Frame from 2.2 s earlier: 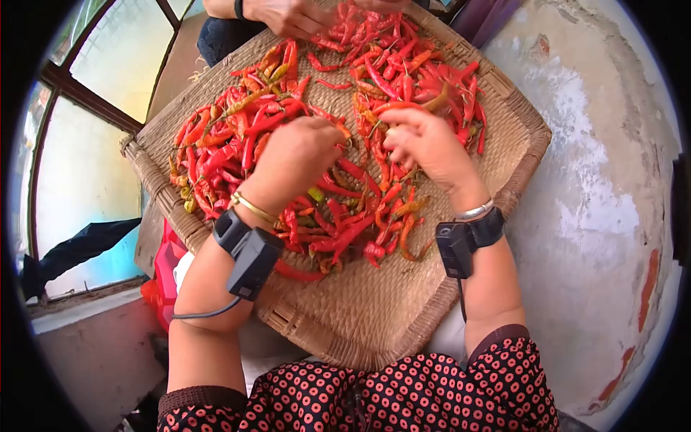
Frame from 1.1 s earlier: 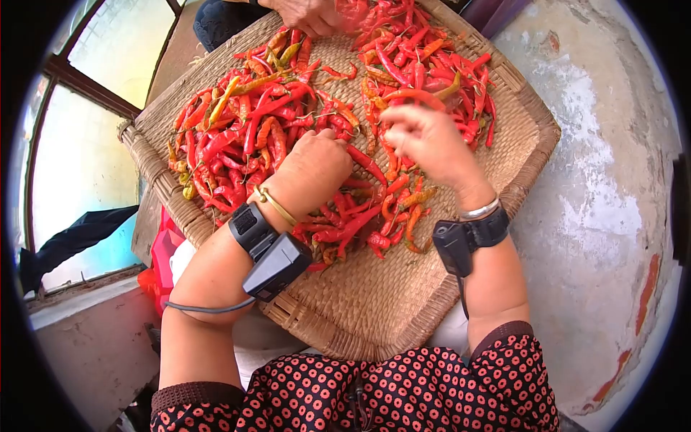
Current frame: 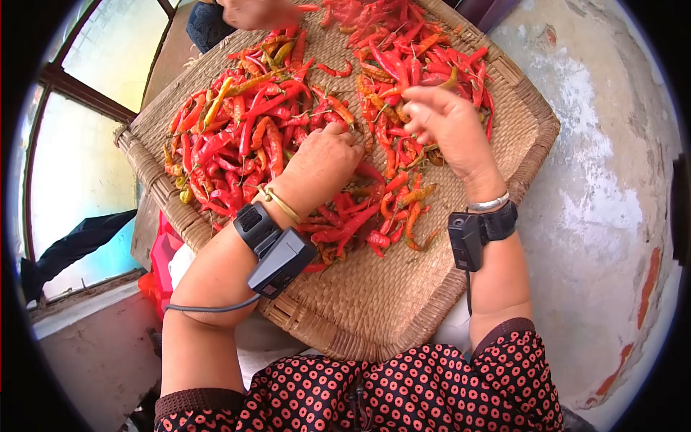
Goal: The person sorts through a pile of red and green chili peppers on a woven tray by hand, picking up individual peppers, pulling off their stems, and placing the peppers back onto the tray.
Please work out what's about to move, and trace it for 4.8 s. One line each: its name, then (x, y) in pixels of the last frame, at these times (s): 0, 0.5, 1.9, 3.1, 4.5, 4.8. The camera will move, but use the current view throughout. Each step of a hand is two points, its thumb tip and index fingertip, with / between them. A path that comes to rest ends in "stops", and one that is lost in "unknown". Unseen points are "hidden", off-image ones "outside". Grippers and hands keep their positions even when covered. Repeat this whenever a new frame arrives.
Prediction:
slender red chili pepper: (368, 170) (373, 134) hidden hidden hidden hidden
left hand: (347, 169)/(352, 155) (369, 141)/(368, 134) (369, 111)/(382, 115) (377, 194)/(374, 179) (373, 212)/(381, 204) (378, 212)/(389, 198)
right hand: (410, 107)/(403, 98) (385, 155)/(381, 145) (308, 285)/(285, 270) (398, 106)/(391, 113) (392, 123)/(384, 118) (380, 147)/(380, 138)

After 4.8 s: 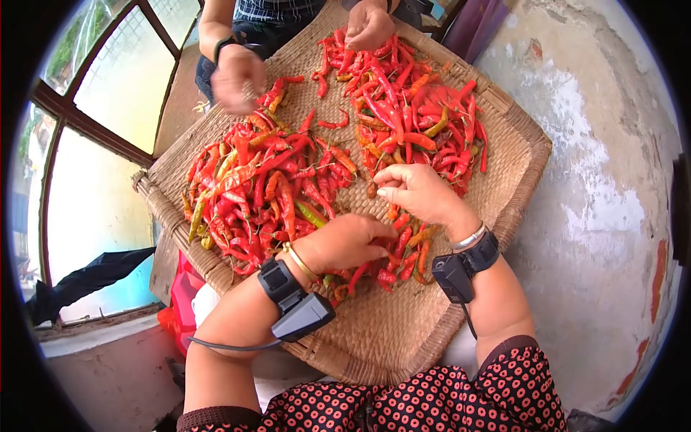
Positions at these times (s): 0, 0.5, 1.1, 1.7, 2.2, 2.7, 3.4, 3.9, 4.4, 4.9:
small dark red chili pepper: hidden (386, 215) (379, 186) hidden hidden hidden hidden hidden hidden hidden
wrinkled red chili pepper: hidden hidden (366, 227) (375, 223) (364, 172) (393, 142) hidden hidden hidden hidden
broad red chili pepper: hidden hidden hidden hidden hidden hidden hidden (349, 191) (353, 200) (364, 190)
left hand: (381, 252)/(391, 238) (376, 213)/(384, 202) (368, 192)/(377, 189) (348, 233)/(347, 223) (325, 171)/(323, 161) (311, 177)/(311, 164) (348, 184)/(336, 159) (336, 203)/(334, 164) (339, 212)/(346, 200) (331, 179)/(332, 170)
right hand: (379, 193)/(379, 183) (380, 186)/(371, 183) (375, 201)/(373, 199) (380, 195)/(372, 177) (393, 179)/(383, 173) (433, 132)/(426, 107) (385, 172)/(384, 171) (381, 168)/(373, 156) (362, 209)/(363, 194) (383, 204)/(383, 202)

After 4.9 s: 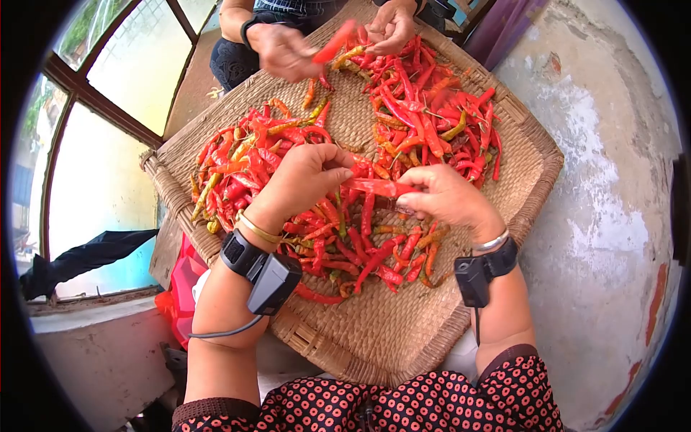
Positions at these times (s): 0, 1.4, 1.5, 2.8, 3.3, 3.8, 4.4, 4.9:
wrinkled yellow chili pepper: hidden hidden hidden (350, 141) (389, 188) (368, 149) stops
light green chili pepper: (340, 214) (340, 214) (340, 214) (340, 214) (340, 214) (340, 214) (384, 194) (387, 130)
left hand: (348, 173)/(349, 164) (360, 182)/(352, 178) (360, 180)/(352, 182) (331, 156)/(334, 138) (347, 176)/(338, 161) (332, 194)/(339, 186) (356, 187)/(357, 177) (321, 205)/(333, 193)
right hand: (398, 203)/(398, 200) (452, 123)/(444, 107) (406, 165)/(401, 151) (394, 170)/(384, 164) (394, 178)/(392, 178) (387, 182)/(378, 173) (365, 206)/(358, 196) (417, 148)/(411, 118)

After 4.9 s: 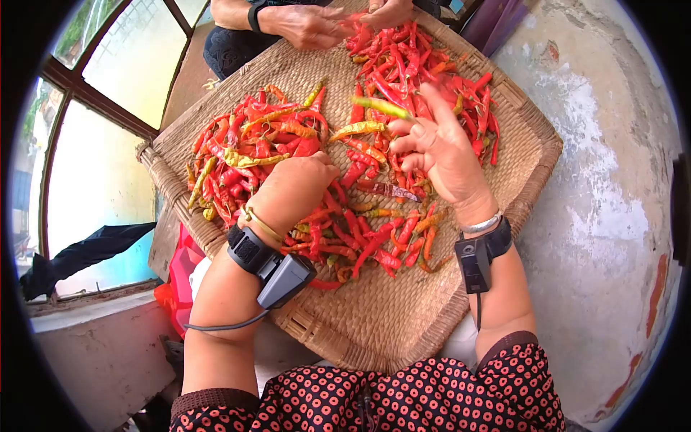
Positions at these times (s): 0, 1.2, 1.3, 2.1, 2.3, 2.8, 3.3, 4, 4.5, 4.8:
light green chili pepper: (380, 107) (359, 105) stops
long orange-red chili pepper: hidden (396, 148) (387, 136) hidden hidden hidden hidden hidden hidden hidden
tapered orange-red chili pepper: hidden hidden hidden (354, 129) (355, 143) (388, 119) stops
olive yellow chili pepper: hidden hidden hidden hidden hidden hidden (380, 218) (343, 77) (313, 88) (313, 88)
left hand: (317, 189)/(329, 176) (368, 165)/(369, 156) (358, 158)/(360, 149) (351, 144)/(357, 146) (359, 161)/(358, 163) (360, 232)/(358, 215) (357, 223)/(348, 217) (333, 131)/(331, 128) (338, 154)/(335, 144) (369, 229)/(366, 223)
right hand: (412, 127)/(406, 99) (376, 166)/(370, 163) (385, 159)/(380, 158) (364, 187)/(358, 183) (375, 182)/(375, 189) (393, 167)/(385, 152) (403, 202)/(414, 193) (405, 208)/(410, 202) (438, 119)/(430, 114) (414, 225)/(411, 207)

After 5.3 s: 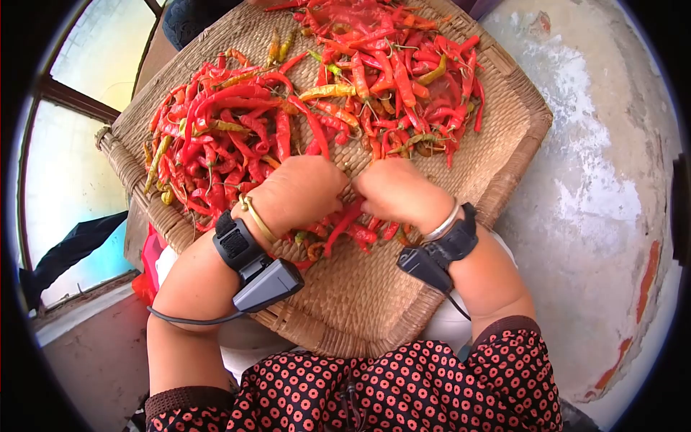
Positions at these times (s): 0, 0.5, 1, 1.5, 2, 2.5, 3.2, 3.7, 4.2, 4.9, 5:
stubby red chili pepper: (381, 172) (374, 139) (418, 44) hidden hidden hidden hidden hidden hidden hidden hidden
plump red chili pepper: hidden hidden hidden (354, 136) (405, 57) hidden hidden hidden hidden hidden hidden
bright red chili pepper: hidden hidden hidden hidden hidden hidden hidden hidden (329, 114) (357, 168) (381, 158)
left hand: (334, 204)/(324, 194) (346, 229)/(330, 213) (336, 218)/(329, 213) (335, 161)/(325, 157) (294, 131)/(290, 124) (301, 137)/(310, 120) (316, 132)/(306, 125) (323, 160)/(306, 142) (309, 136)/(305, 138) (319, 147)/(322, 134) (299, 130)/(299, 118)
right hand: (371, 201)/(372, 195) (373, 139)/(373, 145) (441, 55)/(434, 42) (358, 141)/(350, 132) (413, 67)/(405, 51) (371, 109)/(362, 100) (377, 116)/(370, 112) (404, 78)/(391, 64) (360, 123)/(352, 119) (352, 139)/(356, 152) (369, 129)/(369, 144)

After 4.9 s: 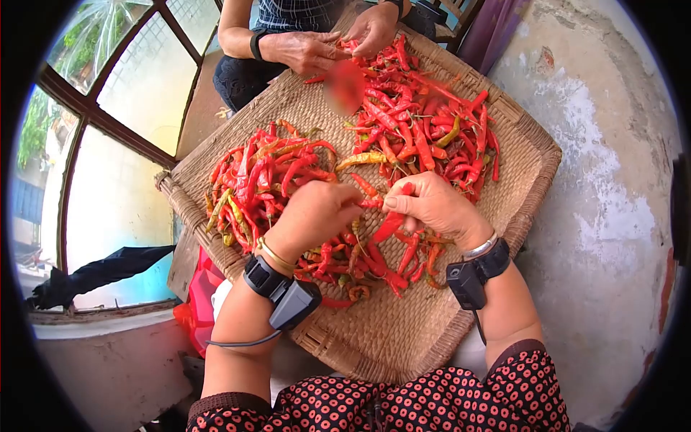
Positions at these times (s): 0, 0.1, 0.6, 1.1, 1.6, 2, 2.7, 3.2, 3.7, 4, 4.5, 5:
bright red chili pepper: (389, 225) (407, 216) hidden hidden hidden hidden hidden hidden hidden hidden hidden hidden
curved red chili pepper: hidden hidden hidden hidden hidden (349, 198) (375, 196) (424, 109) hidden hidden hidden hidden
curled red chili pepper: hidden hidden hidden hidden hidden hidden hidden hidden (348, 240) (365, 218) (366, 194) hidden
left hand: (359, 209)/(361, 197) (344, 194)/(343, 185) (355, 210)/(356, 197) (355, 212)/(355, 204) (294, 169)/(282, 143) (321, 203)/(330, 191) (364, 207)/(367, 189) (345, 227)/(346, 204) (357, 213)/(358, 196) (360, 190)/(358, 189) (373, 201)/(372, 187) (355, 220)/(346, 207)
right hand: (385, 203)/(388, 212) (397, 195)/(398, 205) (396, 182)/(390, 175) (383, 206)/(379, 194) (452, 122)/(447, 110) (389, 181)/(384, 172) (380, 199)/(376, 183) (444, 129)/(446, 100) (388, 178)/(381, 168) (372, 201)/(363, 186) (391, 175)/(377, 181) (444, 130)/(432, 107)

